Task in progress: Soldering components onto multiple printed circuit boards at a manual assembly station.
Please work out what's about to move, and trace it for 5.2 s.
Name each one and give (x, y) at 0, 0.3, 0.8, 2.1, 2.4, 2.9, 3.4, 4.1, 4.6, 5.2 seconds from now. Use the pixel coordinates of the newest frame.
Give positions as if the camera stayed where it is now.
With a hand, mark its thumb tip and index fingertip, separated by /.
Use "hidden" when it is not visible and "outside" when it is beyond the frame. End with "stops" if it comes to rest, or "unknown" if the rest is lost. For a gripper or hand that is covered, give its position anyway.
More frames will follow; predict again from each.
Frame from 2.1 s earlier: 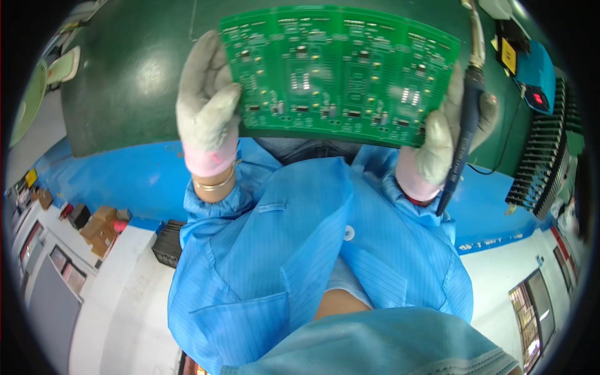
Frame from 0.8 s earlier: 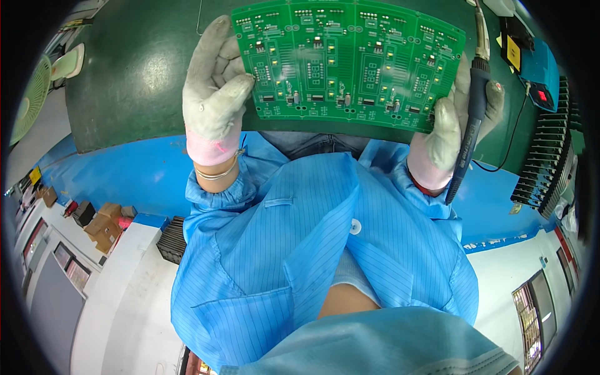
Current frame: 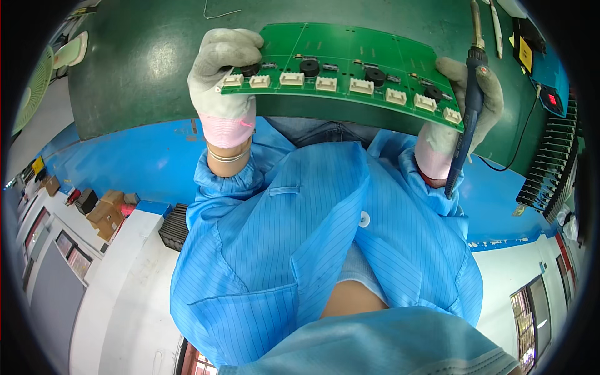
green circuit board panel with white connectors: (349, 66) (339, 62) (340, 56) (335, 59) (335, 59) (331, 58) (372, 43) (372, 55) (354, 65) (349, 67)
soldering iron with dark blue handle: (474, 89) (467, 81) (464, 73) (472, 88) (472, 90) (474, 95) (481, 99) (468, 104) (479, 107) (485, 119)
left hand: (265, 69)/(256, 61) (257, 64)/(255, 61) (266, 67)/(254, 61) (256, 66)/(246, 51) (251, 57)/(248, 53) (244, 53)/(248, 46) (281, 74)/(266, 21) (338, 87)/(348, 42) (283, 60)/(268, 23) (294, 59)/(280, 27)
right hand: (444, 96)/(483, 69) (440, 97)/(476, 66) (438, 79)/(472, 58) (431, 100)/(486, 78) (431, 101)/(482, 76) (422, 104)/(483, 79) (436, 80)/(486, 82) (423, 88)/(468, 87) (439, 118)/(493, 92) (437, 116)/(507, 120)

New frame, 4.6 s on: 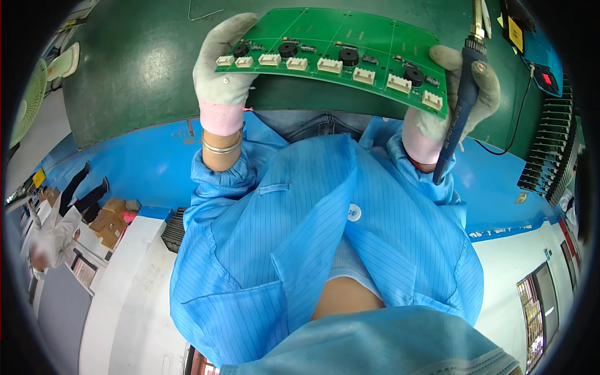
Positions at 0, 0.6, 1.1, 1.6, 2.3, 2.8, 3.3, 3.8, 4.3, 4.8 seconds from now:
green circuit board panel with white connectors: (333, 49) (326, 49) (328, 51) (334, 45) (332, 42) (332, 51) (349, 40) (402, 6) hidden hidden
soldering iron with dark blue handle: (469, 80) (475, 88) (466, 72) (462, 62) (461, 60) (464, 70) (470, 64) (501, 64) (565, 140) hidden
left hand: (264, 52)/(247, 18) (271, 48)/(257, 19) (251, 61)/(226, 29) (263, 70)/(238, 45) (257, 65)/(233, 32) unknown
right hand: (426, 94)/(482, 64) (423, 90)/(499, 88) (425, 72)/(480, 60) (438, 66)/(471, 47) (441, 76)/(474, 48) (443, 81)/(472, 52) (453, 57)/(474, 40) (467, 61)/(472, 32) unknown

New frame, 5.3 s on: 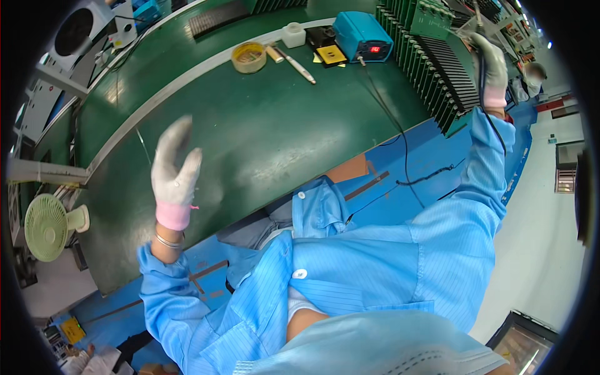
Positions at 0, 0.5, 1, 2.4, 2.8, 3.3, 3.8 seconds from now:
soldering iron with dark blue handle: (482, 52) (455, 53) (451, 55) (323, 122) (300, 146) (299, 140) (303, 139)
green circuit board panel with white connectors: hidden hidden hidden hidden (51, 156) (53, 155) (63, 148)
black board carrier frame: hidden hidden hidden hidden (51, 156) (53, 155) (63, 148)
left hand: (196, 154)/(185, 123) (200, 200)/(195, 187) (201, 201)/(195, 188) (98, 149)/(95, 153) (76, 148)/(65, 155) (71, 160)/(62, 162) (67, 153)/(67, 154)
right hand: (477, 50)/(474, 34) (453, 46)/(443, 30) (453, 48)/(438, 34) (316, 140)/(317, 132) (295, 154)/(289, 143) (297, 150)/(288, 139) (301, 150)/(293, 140)

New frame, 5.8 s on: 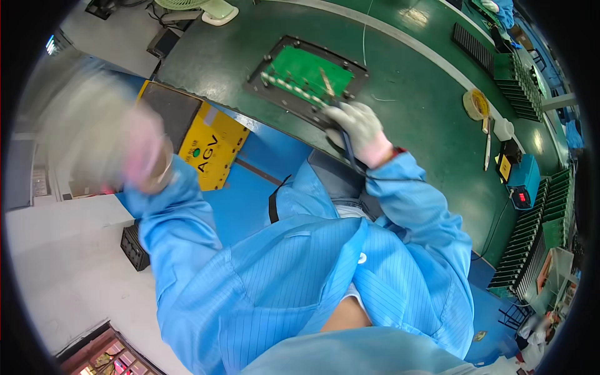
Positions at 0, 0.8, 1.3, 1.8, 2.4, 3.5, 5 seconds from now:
soldering iron with dark blue handle: (338, 114) (344, 97) (344, 104) (470, 194) (441, 144) (460, 187) (461, 186)
green circuit board panel with white connectors: (307, 77) (320, 121) (317, 128) (440, 138) (382, 144) (406, 163) (411, 161)
black board carrier frame: (307, 82) (323, 124) (313, 135) (177, 146) (193, 156) stops
right hand: (334, 133)/(331, 113) (342, 110)/(331, 86) (344, 113)/(329, 97) (460, 157)/(484, 158) (417, 151)/(434, 124) (437, 202)/(461, 185) (448, 180)/(466, 176)

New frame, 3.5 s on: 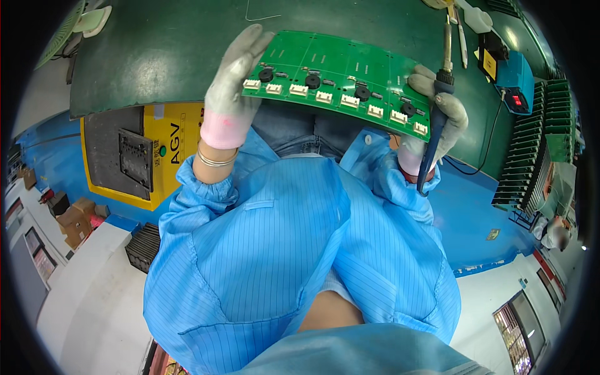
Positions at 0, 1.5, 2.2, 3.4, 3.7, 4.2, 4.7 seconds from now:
soldering iron with dark blue handle: (442, 98) (441, 93) (434, 90) (428, 99) (428, 98) (425, 93) (428, 101)
green circuit board panel with white connectors: (342, 77) (356, 72) (349, 77) stops
thin solder wire: (248, 9) (248, 9) (272, 14) (383, 55) (384, 55) (365, 44) (386, 53)
left hand: (249, 62)/(257, 28) (260, 26)/(250, 6) (300, 41)/(300, 32) (373, 58)/(375, 52) (374, 60)/(376, 54) (355, 46)/(359, 39) (377, 57)/(376, 54)
right hand: (409, 125)/(442, 95) (420, 87)/(445, 78) (420, 91)/(436, 76) (431, 105)/(434, 97) (435, 101)/(432, 94) (438, 99)/(433, 91) (432, 105)/(435, 97)

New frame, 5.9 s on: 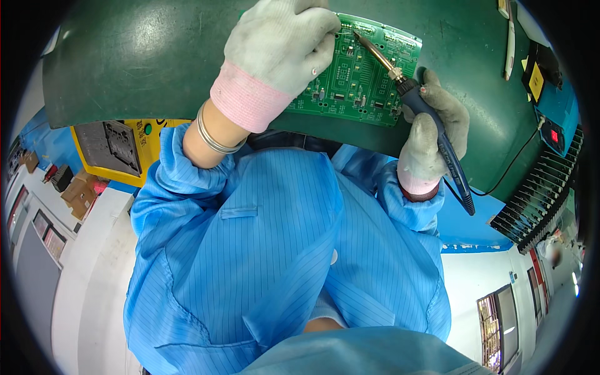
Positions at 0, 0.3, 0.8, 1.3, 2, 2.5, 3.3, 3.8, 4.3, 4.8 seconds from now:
soldering iron with dark blue handle: (417, 105) (427, 109) (416, 109) (415, 109) (377, 97) (383, 93) (323, 81) (397, 72) (433, 110) (482, 101)
green circuit board panel with white connectors: (333, 67) (333, 67) (333, 67) (333, 67) (326, 63) (328, 61) (323, 54) (323, 55) (330, 51) (324, 68)
thin solder wire: (345, 34) (337, 35) (344, 39) (346, 38) (294, 32) (281, 26) (246, 32) hidden hidden hidden
left hand: (330, 35)/(335, 28) (327, 37)/(328, 28) (333, 41)/(335, 32) (334, 43)/(338, 32) (285, 36)/(285, 29) (273, 28)/(270, 21) (241, 35)/(239, 27) (206, 18)/outside (227, 59)/(211, 9) (225, 10)/outside
right hand: (418, 123)/(428, 90) (436, 128)/(442, 97) (419, 125)/(431, 97) (417, 125)/(429, 95) (379, 109)/(385, 80) (390, 117)/(398, 81) (318, 89)/(334, 63) (408, 109)/(419, 49) (391, 105)/(450, 88) (443, 114)/(504, 81)

